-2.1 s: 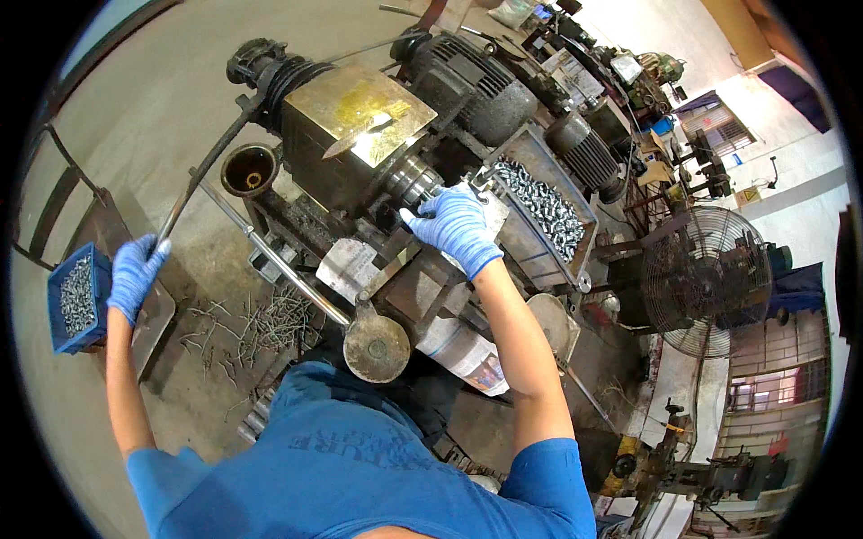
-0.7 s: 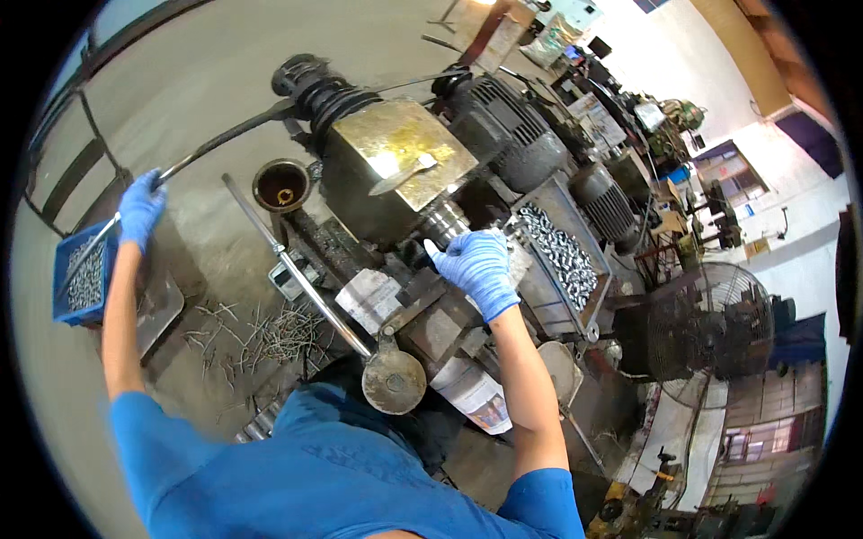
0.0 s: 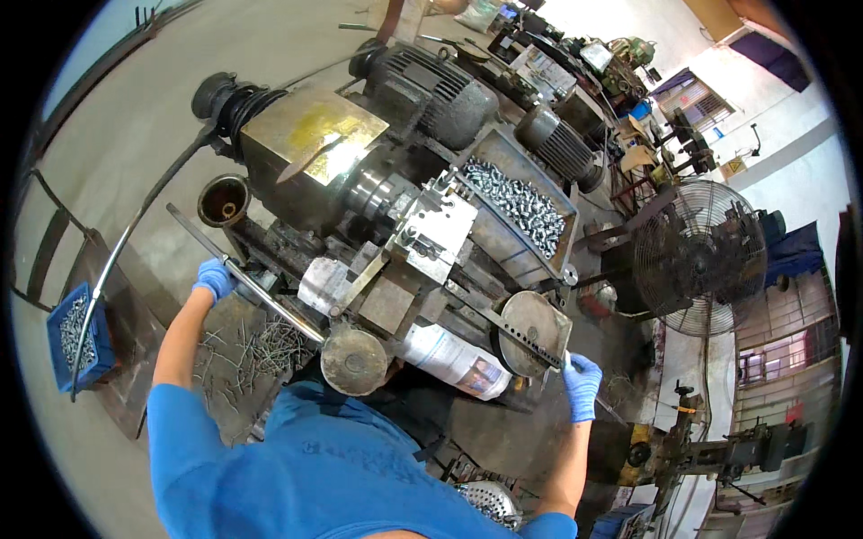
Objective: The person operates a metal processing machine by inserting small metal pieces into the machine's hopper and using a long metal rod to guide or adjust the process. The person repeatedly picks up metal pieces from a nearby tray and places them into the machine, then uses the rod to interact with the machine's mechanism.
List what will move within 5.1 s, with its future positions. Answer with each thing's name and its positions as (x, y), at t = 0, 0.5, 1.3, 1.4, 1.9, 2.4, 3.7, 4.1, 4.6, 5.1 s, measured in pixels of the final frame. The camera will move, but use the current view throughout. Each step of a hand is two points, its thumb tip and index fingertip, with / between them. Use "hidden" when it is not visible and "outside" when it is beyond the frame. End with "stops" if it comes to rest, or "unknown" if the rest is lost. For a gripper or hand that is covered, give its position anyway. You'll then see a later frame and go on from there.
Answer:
perforated feed lever with steel handle: (561, 367) (557, 370) (536, 382) stops
left hand: (235, 278)/(229, 272) (173, 227)/(180, 236) (198, 219)/(205, 223) stops
right hand: (564, 355)/(568, 357) (569, 397)/(581, 399) (542, 486)/(544, 501) (542, 487)/(545, 502) (542, 488)/(543, 502) (539, 490)/(540, 505) (534, 493)/(534, 508) (532, 493)/(533, 509) stops

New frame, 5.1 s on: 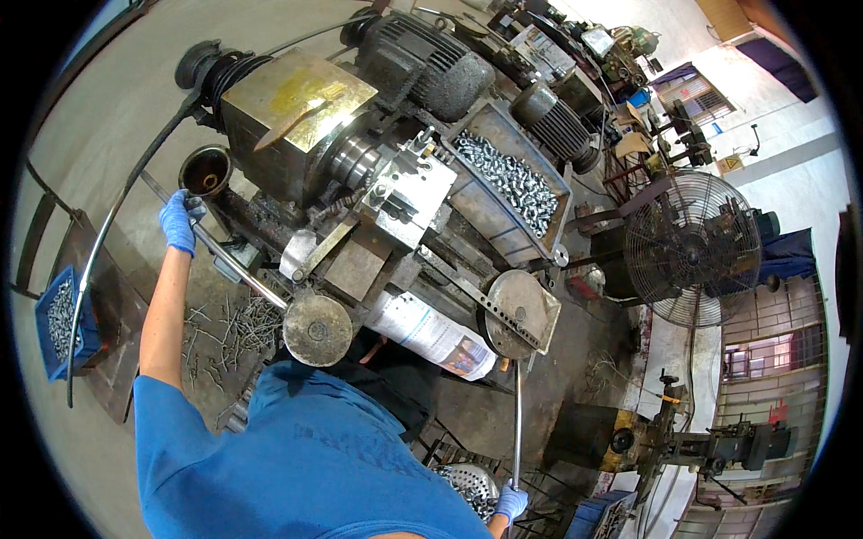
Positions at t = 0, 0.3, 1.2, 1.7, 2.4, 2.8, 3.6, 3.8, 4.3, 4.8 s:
long curved clamping lever: (115, 209) (115, 209) (115, 209) (115, 209) (115, 209) (115, 209) (115, 209) (115, 209) (106, 225) (114, 207)
perforated feed lever with steel handle: (518, 365) (517, 366) (518, 366) (538, 358) (556, 355) stops
left hand: (181, 190)/(189, 190) (181, 190)/(189, 190) (181, 190)/(189, 191) (179, 197)/(187, 199) (225, 255)/(215, 243) (234, 263)/(227, 259) (228, 270)/(218, 268) (198, 269)/(192, 261) (88, 236)/(79, 232) (102, 255)/(95, 257)
right hand: (510, 480)/(511, 496) (508, 481)/(510, 496) (507, 467)/(514, 477) (554, 390)/(557, 397) (505, 389)/(515, 390) (478, 398)/(483, 399) (482, 380)/(488, 374) (487, 347)/(493, 340) (499, 278)/(507, 270) (493, 257)/(503, 247)

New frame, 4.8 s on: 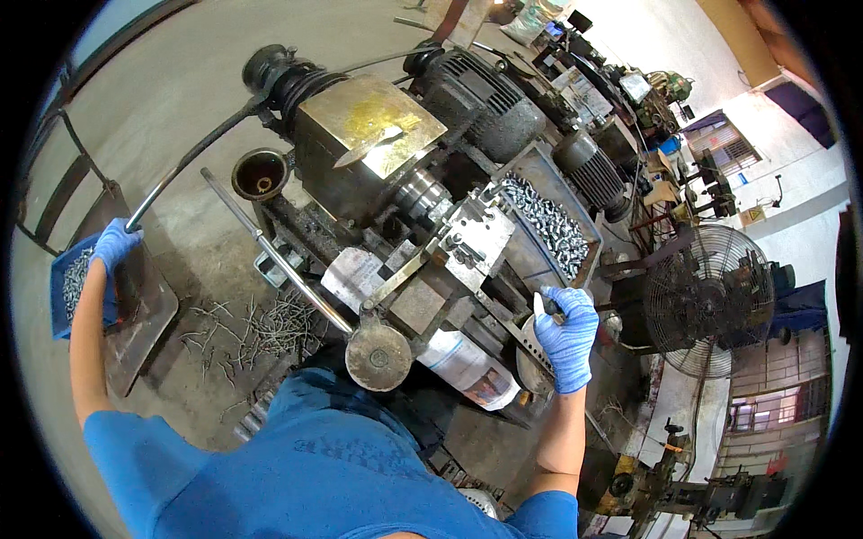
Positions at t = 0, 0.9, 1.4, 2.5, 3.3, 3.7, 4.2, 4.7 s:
long curved clamping lever: (159, 189) (154, 190) (150, 196) (199, 190) (197, 174) (210, 163) (187, 149) (192, 223)
left hand: (139, 233)/(131, 233) (134, 219)/(128, 222) (135, 219)/(129, 220) (208, 199)/(199, 203) (209, 182)/(200, 192) (211, 182)/(215, 185) (196, 160)/(198, 168) (295, 214)/(302, 193)
right hand: (537, 299)/(547, 291) (503, 258)/(509, 249) (456, 227)/(464, 220) (414, 206)/(437, 220) (545, 389)/(557, 389) (518, 508)/(509, 516) (462, 501)/(469, 510) (481, 445)/(483, 447)

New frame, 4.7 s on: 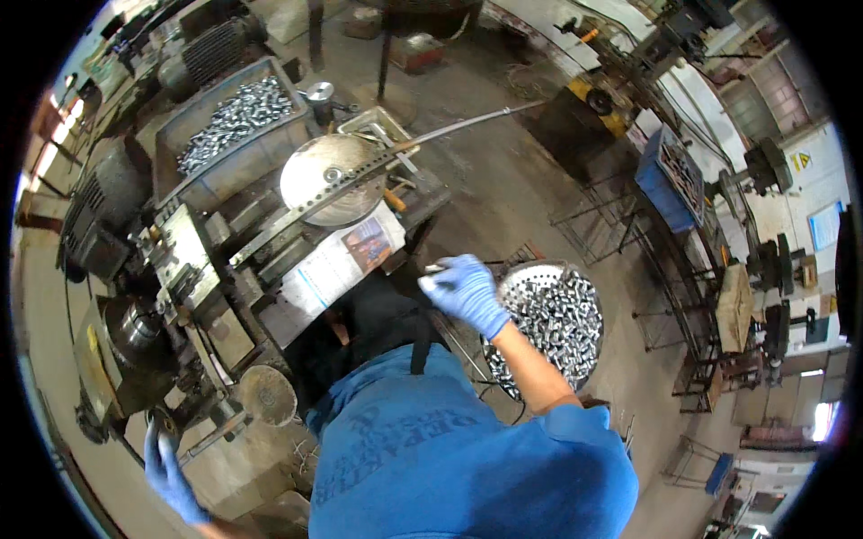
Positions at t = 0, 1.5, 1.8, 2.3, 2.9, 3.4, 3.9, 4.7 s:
long curved clamping lever: (146, 469) (146, 469) (146, 469) (146, 469) (146, 469) (164, 494) (184, 498) (182, 510)
small shiny metal fitting: (433, 269) (247, 351) (234, 353) (193, 370) (151, 305) hidden hidden (147, 308)
left hand: (161, 436)/(152, 422) (250, 348)/(252, 311) (230, 349)/(238, 313) (195, 365)/(197, 331) (193, 517)/(189, 512) (207, 504)/(205, 505) (244, 533)/(237, 533) (121, 408)/(98, 407)
right hand: (426, 286)/(437, 278) (289, 381)/(267, 355) (278, 380)/(256, 354) (238, 387)/(220, 365) (173, 320)/(175, 297) (169, 329)/(176, 298) (171, 334)/(179, 293) (231, 307)/(230, 297)

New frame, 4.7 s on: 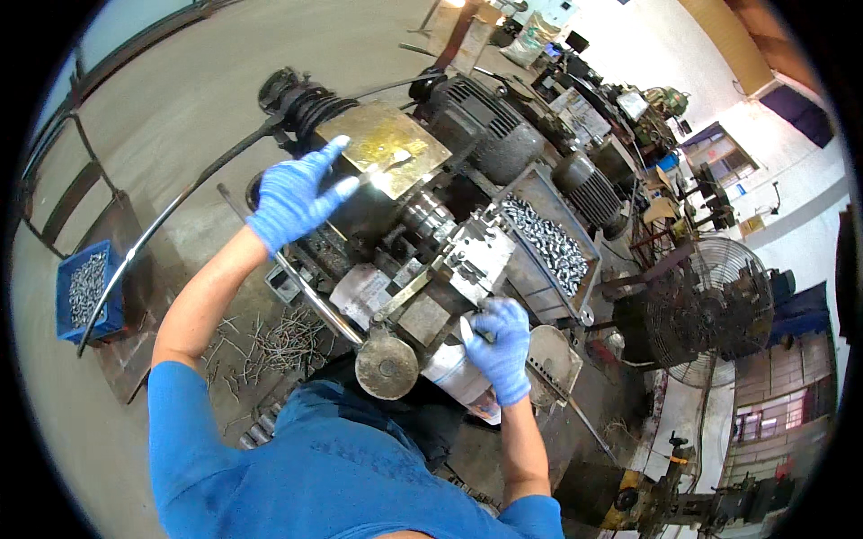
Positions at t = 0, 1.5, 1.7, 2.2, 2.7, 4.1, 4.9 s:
perforated feed lever with steel handle: (569, 399) (569, 399) (569, 399) (569, 399) (575, 410) (540, 416) (540, 415)
left hand: (347, 183)/(341, 140) (373, 198)/(375, 167) (283, 203)/(280, 180) (277, 284)/(275, 275) (252, 259)/(250, 251) (246, 206)/(249, 210) (247, 207)/(252, 209)
right hand: (466, 327)/(478, 327) (497, 404)/(502, 405) (511, 405)/(517, 407) (519, 423)/(523, 421) (574, 414)/(593, 405) (532, 514)/(531, 528) (529, 513)/(528, 528)

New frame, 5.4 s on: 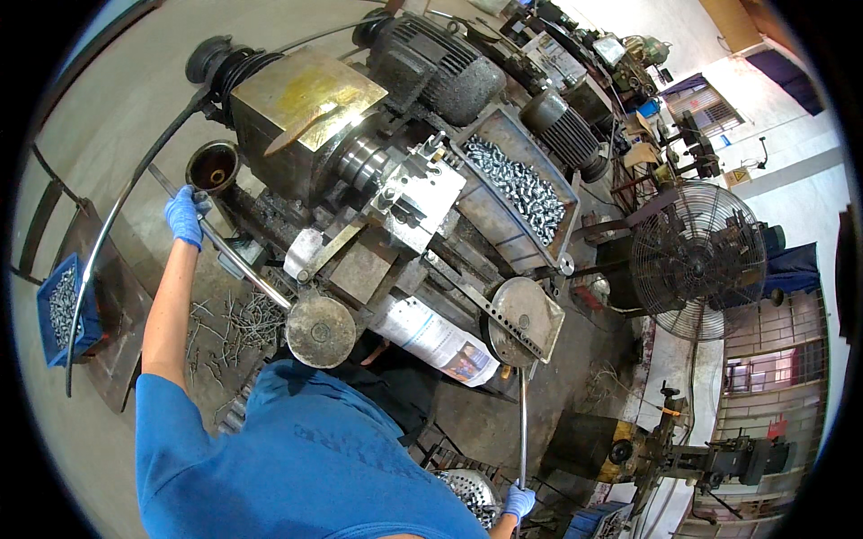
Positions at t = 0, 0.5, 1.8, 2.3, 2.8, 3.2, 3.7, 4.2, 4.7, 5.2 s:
perforated feed lever with steel handle: (522, 372) (522, 372) (519, 373) (519, 374) (519, 373) (518, 374) (518, 373) (529, 372) (553, 356) (554, 358)
right hand: (517, 479)/(519, 495) (516, 481)/(516, 496) (510, 483)/(509, 499) (509, 484)/(507, 500) (505, 485)/(504, 501) (505, 485)/(503, 501) (506, 481)/(504, 494) (538, 407)/(545, 409) (540, 363)/(567, 357) (384, 331)/(394, 320)

